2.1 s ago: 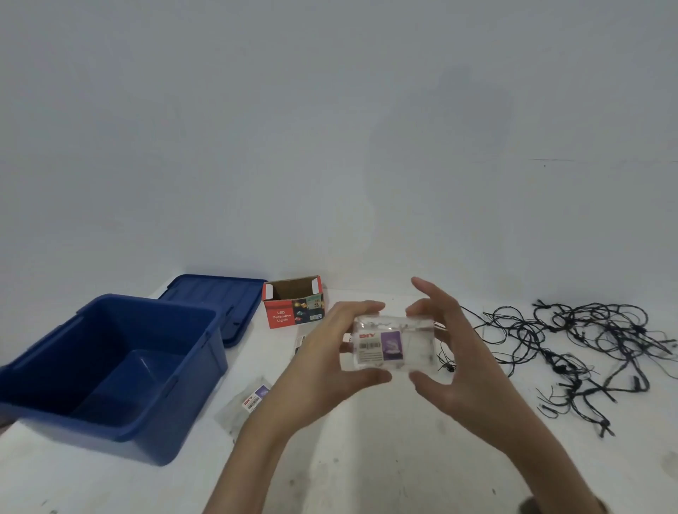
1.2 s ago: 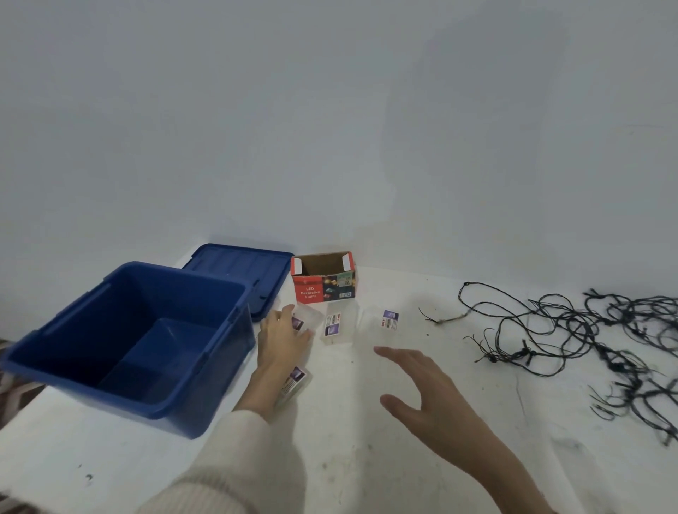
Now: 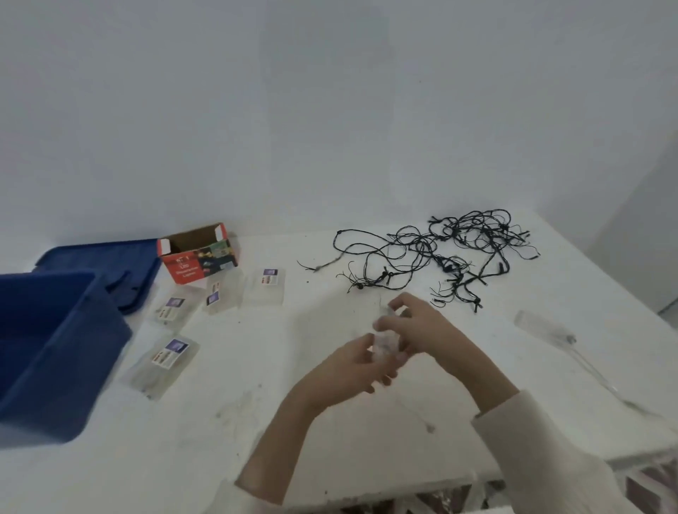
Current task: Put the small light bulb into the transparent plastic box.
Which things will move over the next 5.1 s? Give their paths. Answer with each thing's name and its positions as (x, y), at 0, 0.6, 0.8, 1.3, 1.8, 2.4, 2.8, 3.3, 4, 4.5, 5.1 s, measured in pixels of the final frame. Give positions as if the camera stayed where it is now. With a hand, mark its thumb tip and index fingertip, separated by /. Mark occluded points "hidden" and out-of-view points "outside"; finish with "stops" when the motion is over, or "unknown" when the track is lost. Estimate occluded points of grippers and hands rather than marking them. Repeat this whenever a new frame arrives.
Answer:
small string light with clear battery case: (387, 333) (283, 190) (268, 186) (281, 217) (307, 210) (307, 194) (312, 189) (287, 269) (325, 209) (312, 251) (316, 225)
left hand: (407, 355)/(397, 357) (267, 251)/(279, 216) (268, 248)/(279, 241) (274, 239)/(287, 235) (283, 227)/(291, 251) (310, 240)/(320, 212) (293, 261)/(312, 235) (293, 211)/(297, 223) (293, 281)/(312, 257) (287, 205)/(299, 215) (322, 270)/(336, 265)
right hand: (374, 325)/(381, 312) (297, 195)/(300, 205) (280, 203)/(281, 187) (292, 219)/(276, 178) (326, 212)/(310, 191) (331, 196)/(312, 185) (328, 190)/(325, 168) (303, 252)/(295, 245) (342, 212)/(337, 196) (324, 249)/(313, 241) (340, 230)/(326, 215)

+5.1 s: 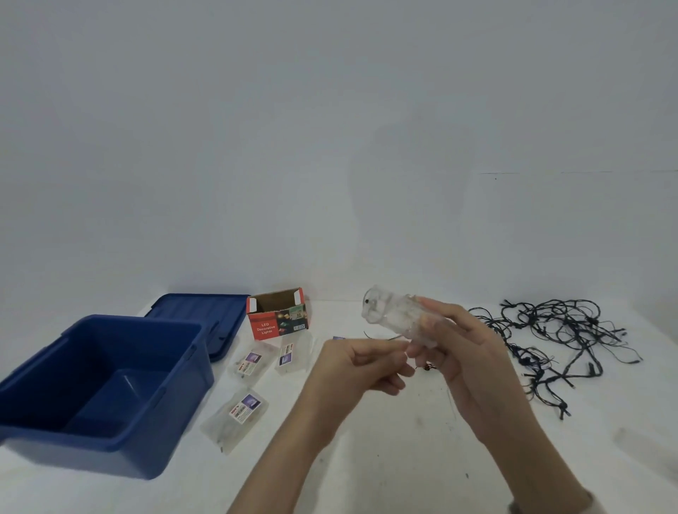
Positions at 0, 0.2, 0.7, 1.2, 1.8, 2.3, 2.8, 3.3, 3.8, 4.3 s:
clear plastic packet with purple label: (293, 351) (293, 351) (293, 351) (293, 351) (293, 351) (304, 345) (328, 329) (345, 335) (351, 346) (335, 346)
small string light with clear battery case: (400, 315) (402, 322) (393, 346) (373, 366) (365, 387) (377, 376) (360, 328) (369, 329) (367, 350) (349, 350)
left hand: (402, 357)/(415, 353) (393, 352)/(401, 368) (393, 342)/(390, 343) (381, 366)/(371, 338) (313, 353)/(301, 338) (313, 359)/(283, 340) (356, 352)/(327, 311) (351, 324)/(347, 312) (351, 335)/(363, 326) (329, 328)/(355, 335)
right hand: (423, 323)/(410, 307) (419, 325)/(414, 311) (403, 344)/(396, 333) (379, 371)/(374, 346) (374, 385)/(372, 386) (385, 372)/(384, 371) (372, 327)/(377, 326) (382, 328)/(390, 325) (371, 339)/(377, 342) (366, 356)/(360, 343)

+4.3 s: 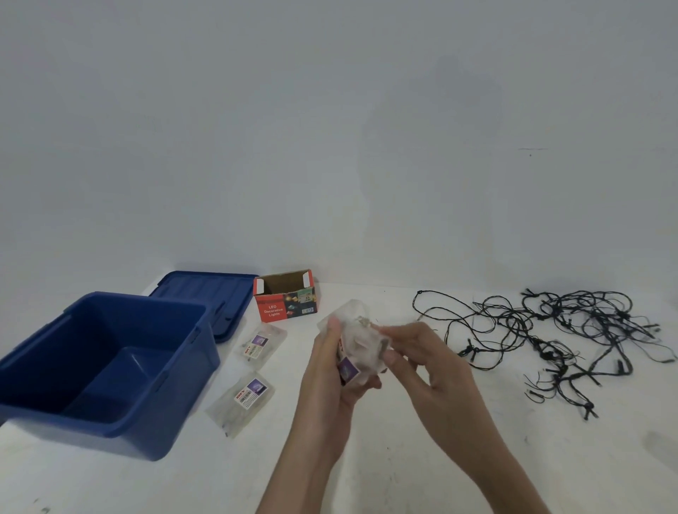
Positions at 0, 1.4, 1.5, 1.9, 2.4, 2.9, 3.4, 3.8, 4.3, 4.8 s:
clear plastic packet with purple label: (351, 346) (355, 356) (353, 356) (363, 359) (365, 355) (360, 356) (363, 348) (399, 367) (397, 360) (374, 362)
small string light with clear battery case: (362, 343) (354, 345) (353, 345) (359, 347) (357, 348) (353, 348) (358, 344) (391, 366) (390, 361) (369, 363)
left hand: (341, 319)/(369, 325) (356, 313)/(359, 313) (352, 313)/(358, 310) (355, 316)/(365, 311) (352, 314)/(364, 315) (350, 315)/(360, 310) (338, 310)/(367, 311) (406, 401)/(395, 322) (400, 396)/(378, 338) (383, 378)/(375, 324)
right hand: (381, 351)/(376, 337) (399, 349)/(388, 324) (399, 358)/(378, 323) (399, 343)/(392, 315) (408, 343)/(398, 325) (395, 339)/(387, 324) (352, 398)/(378, 311) (419, 400)/(398, 316) (422, 391)/(404, 310) (390, 392)/(377, 312)

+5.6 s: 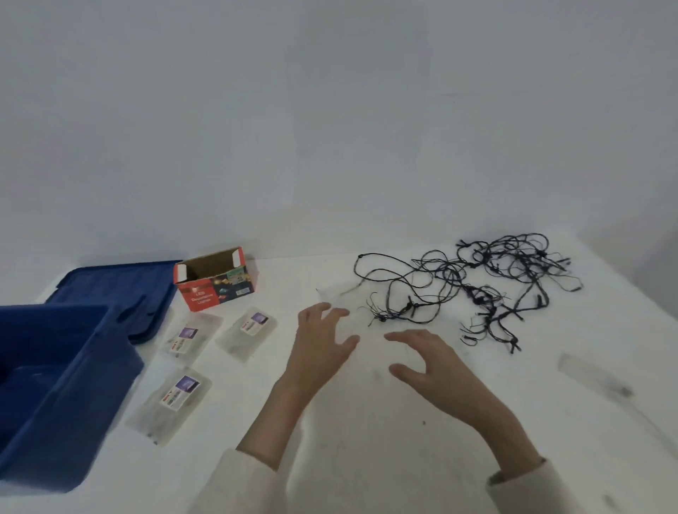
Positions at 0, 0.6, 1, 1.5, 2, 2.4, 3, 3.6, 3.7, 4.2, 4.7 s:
small string light with clear battery case: (594, 377) (614, 401) (526, 403) hidden hidden hidden hidden hidden hidden hidden hidden
left hand: (358, 332)/(348, 305) (519, 387)/(516, 360) (481, 400)/(474, 407) (247, 332)/(267, 320) (300, 313)/(308, 289) (329, 325)/(331, 334) (315, 310)/(330, 302) (314, 322)/(318, 324) (320, 309)/(335, 314) (320, 295)/(323, 305) (345, 329)/(361, 302)
right hand: (387, 361)/(378, 330) (587, 390)/(582, 365) (431, 358)/(446, 333) (340, 307)/(332, 314) (327, 266)/(338, 248) (341, 373)/(325, 352) (346, 347)/(308, 276) (347, 319)/(316, 291) (342, 301)/(329, 269) (355, 297)/(335, 276) (385, 254)/(377, 229)

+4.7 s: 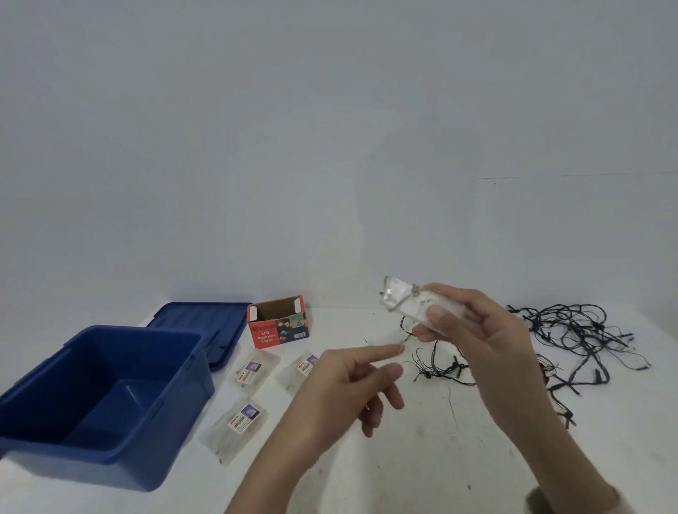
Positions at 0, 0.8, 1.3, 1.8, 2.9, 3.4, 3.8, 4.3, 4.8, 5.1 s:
small string light with clear battery case: (421, 304) (410, 312) (401, 367) (419, 298) (427, 317) (417, 335) (390, 393) (398, 340) (388, 350) (397, 382)
left hand: (397, 368)/(411, 348) (388, 357)/(408, 351) (387, 338)/(400, 335) (383, 369)/(402, 358) (379, 376)/(401, 355) (355, 350)/(362, 361) (367, 342)/(374, 349) (386, 368)/(398, 366) (391, 346)/(413, 359) (398, 377)/(412, 401)
right hand: (432, 309)/(426, 290) (426, 318)/(421, 310) (391, 374)/(387, 368) (426, 303)/(436, 296) (426, 322)/(435, 318) (417, 339)/(422, 334) (404, 396)/(406, 373) (407, 348)/(416, 337) (398, 370)/(400, 361) (394, 391)/(391, 361)

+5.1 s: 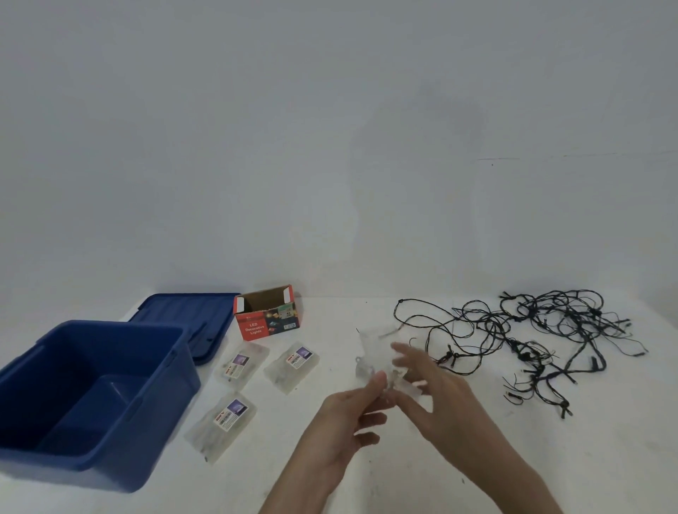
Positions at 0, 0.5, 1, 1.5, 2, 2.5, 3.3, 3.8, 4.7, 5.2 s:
clear plastic packet with purple label: (378, 343) (378, 343) (393, 338) (423, 365) (446, 391) (475, 410) (467, 419) (465, 414) stops
small string light with clear battery case: (388, 378) (439, 356) (469, 341) (471, 356) (503, 364) (481, 383) (456, 402) (452, 400) (439, 402) (444, 404)
left hand: (389, 373)/(404, 398) (385, 349)/(368, 317) (410, 342)/(368, 306) (406, 339)/(425, 335) (461, 404)/(433, 345) (434, 356)/(443, 345) (433, 351)/(455, 358) (419, 350)/(442, 348) (392, 347)/(452, 361) (409, 354)/(455, 370)
right hand: (385, 388)/(381, 356) (445, 364)/(444, 349) (492, 360)/(466, 337) (510, 385)/(473, 341) (546, 391)/(501, 342) (505, 428)/(482, 376) (485, 421)/(458, 382) (484, 436)/(479, 411) (528, 440)/(493, 402) (481, 418)/(500, 374)

